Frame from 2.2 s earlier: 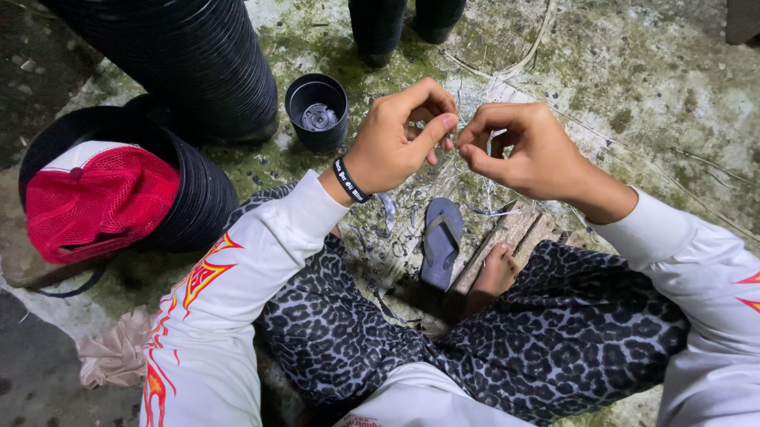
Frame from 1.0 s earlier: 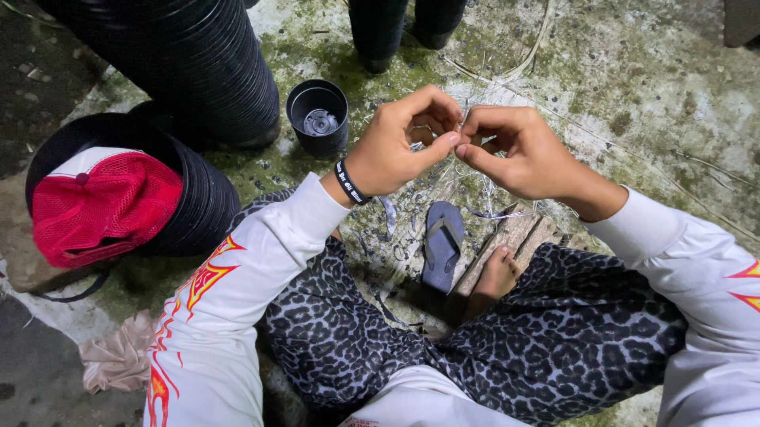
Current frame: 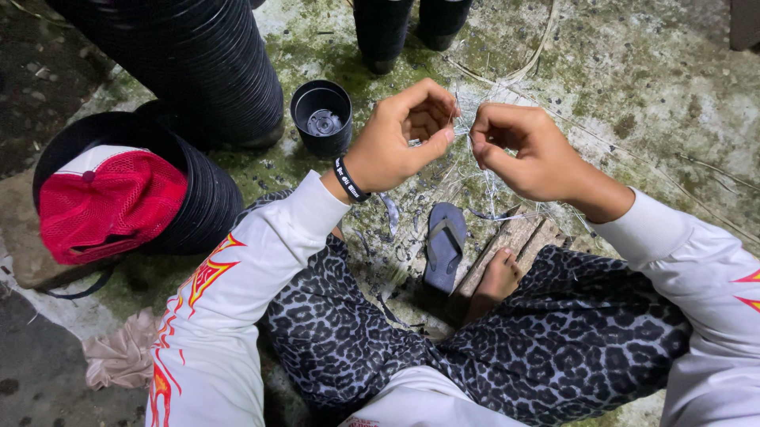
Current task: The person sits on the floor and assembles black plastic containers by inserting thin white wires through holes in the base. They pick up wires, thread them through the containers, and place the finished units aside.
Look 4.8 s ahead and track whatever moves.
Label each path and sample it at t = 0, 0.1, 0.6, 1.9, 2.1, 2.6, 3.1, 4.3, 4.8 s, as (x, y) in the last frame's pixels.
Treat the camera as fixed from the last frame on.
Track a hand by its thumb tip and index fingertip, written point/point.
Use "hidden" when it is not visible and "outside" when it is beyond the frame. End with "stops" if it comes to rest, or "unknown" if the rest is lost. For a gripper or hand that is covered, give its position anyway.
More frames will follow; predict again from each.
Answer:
thin white wire hanger strands: (463, 132) (463, 134) (462, 132) (389, 66) (388, 75) (356, 87) (359, 89) (478, 115) (516, 110)
left hand: (455, 135)/(454, 118) (456, 136)/(455, 122) (457, 130)/(455, 128) (376, 40)/(379, 41) (357, 34)/(361, 27) (324, 18)/(327, 19) (329, 24)/(330, 31) (473, 121)/(476, 93) (456, 151)/(461, 157)
right hand: (478, 150)/(484, 153) (480, 151)/(483, 157) (479, 157)/(482, 165) (468, 164)/(468, 180) (477, 169)/(481, 187) (514, 158)/(496, 174) (502, 163)/(496, 161) (482, 122)/(481, 110) (572, 63)/(571, 73)

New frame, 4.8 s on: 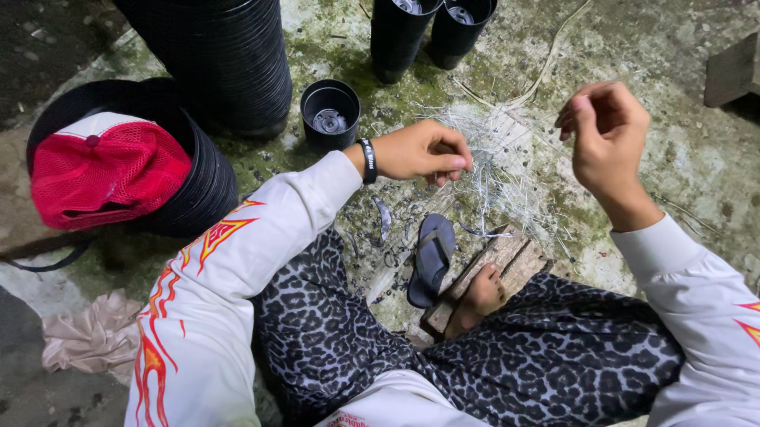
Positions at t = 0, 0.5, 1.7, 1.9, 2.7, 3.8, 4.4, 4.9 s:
small black plastic pot: (330, 115) (330, 115) (330, 115) (330, 115) (331, 95) (452, 232) stops
thin white wire hanger strands: (522, 133) (560, 114) (572, 126) (562, 130) (581, 118) (652, 97) (647, 106) (553, 145)
left hand: (463, 165)/(466, 171) (449, 170)/(446, 182) (389, 152)/(376, 146) (344, 134)/(342, 129) (344, 115)/(346, 118) (460, 290)/(477, 269) (401, 208)/(400, 185) (388, 166)/(398, 165)
right hand: (578, 95)/(576, 104) (638, 88)/(636, 97) (597, 108)/(595, 118) (580, 118)/(581, 125) (599, 111)/(601, 116) outside outside (703, 126)/(705, 63)

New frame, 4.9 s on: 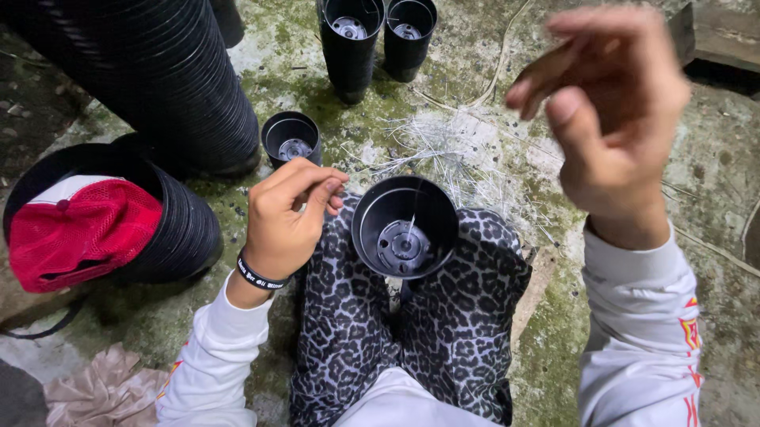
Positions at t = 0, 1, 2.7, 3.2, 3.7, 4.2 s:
small black plastic pot: (405, 227) (405, 227) (405, 227) (405, 227) (405, 227) (384, 223)
thin white wire hanger strands: (463, 136) (391, 107) (373, 110) (397, 127) (393, 133) (382, 122)
left hand: (333, 179)/(342, 177) (267, 41)/outside (346, 35)/(351, 3) (330, 190)/(341, 167) (319, 176)/(326, 161) (322, 170)/(325, 161)
right hand: (562, 100)/(557, 49) (493, 195)/(481, 198) (475, 221)/(474, 222) (481, 212)/(480, 214) (472, 223)/(478, 226) (450, 230)/(458, 230)

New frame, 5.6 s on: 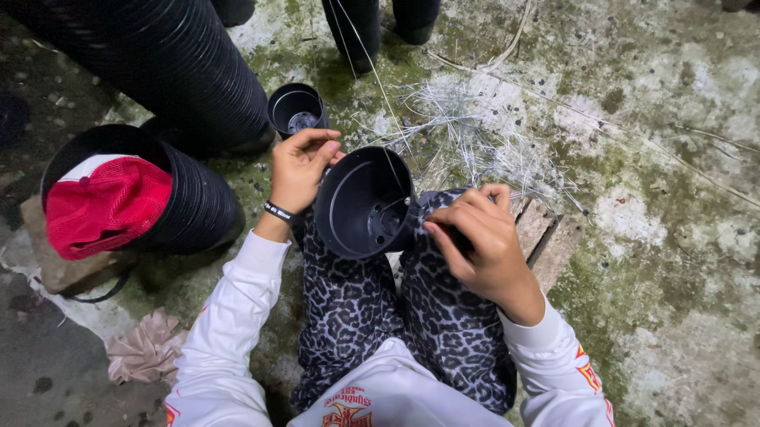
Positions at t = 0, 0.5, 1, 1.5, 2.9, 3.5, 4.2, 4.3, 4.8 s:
small black plastic pot: (365, 203) (367, 205) (367, 204) (363, 203) (386, 226) (388, 245) (397, 240) stops
thin white wire hanger strands: (382, 95) (364, 98) (370, 95) (364, 103) (396, 128) (439, 69) (448, 75) stops
left hand: (334, 143)/(337, 133) (328, 147)/(332, 137) (328, 148)/(332, 138) (319, 147)/(322, 137) (316, 182)/(318, 173) (367, 235)/(365, 224) (381, 231)/(381, 217) stops
right hand: (426, 226)/(433, 222) (443, 210)/(447, 210) (438, 207)/(441, 207) (442, 199)/(433, 184) (433, 176)/(433, 159) (432, 171)/(427, 156) stops

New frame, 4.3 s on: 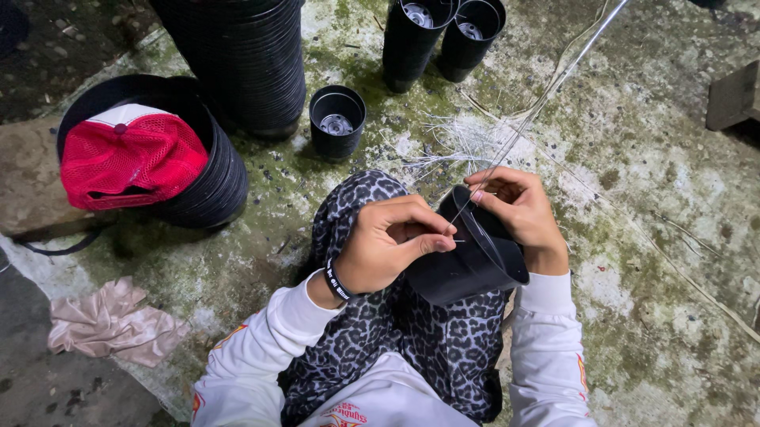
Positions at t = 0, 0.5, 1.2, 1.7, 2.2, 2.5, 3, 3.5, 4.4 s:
small black plastic pot: (468, 255) (465, 254) (459, 256) (453, 253) (448, 261) (448, 262) (449, 271) (450, 276) (452, 278)
thin white wire hanger strands: (528, 121) (528, 116) (536, 117) (445, 97) (391, 86) (391, 88) (364, 120) (409, 117) (448, 116)
left hand: (445, 244)/(448, 232) (444, 244)/(447, 231) (427, 271)/(431, 250) (406, 289)/(403, 271) (407, 299)/(406, 282) (402, 295)/(407, 283) (410, 294)/(417, 281) (414, 292)/(428, 281) (427, 278)/(428, 244)
right hand: (476, 197)/(472, 183) (473, 196)/(469, 182) (465, 203)/(460, 190) (452, 201)/(447, 188) (436, 206)/(431, 192) (434, 207)/(428, 190) (432, 211)/(430, 201) stops

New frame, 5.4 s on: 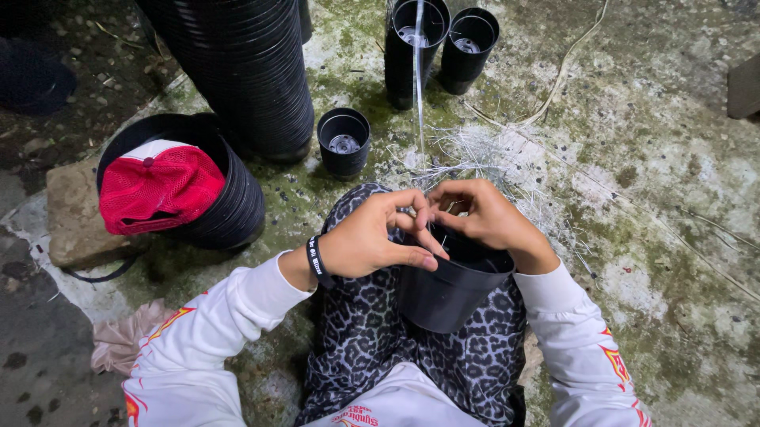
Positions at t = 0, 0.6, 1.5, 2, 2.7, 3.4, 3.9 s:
small black plastic pot: (454, 278) (455, 260) (451, 246) (450, 249) (447, 228) (434, 228) (434, 229)
thin white wire hanger strands: (420, 119) (475, 127) (449, 189) (511, 151) (459, 131) stops
left hand: (431, 261)/(419, 232) (428, 262)/(409, 238) (404, 258)/(401, 246) (404, 267)/(400, 252) (436, 252)/(435, 243) stops
right hand: (433, 216)/(428, 208) (440, 202)/(438, 196) (444, 206)/(450, 189) (442, 205)/(437, 179) (470, 192)/(471, 169) (452, 226)/(453, 226) (449, 219)/(453, 221)

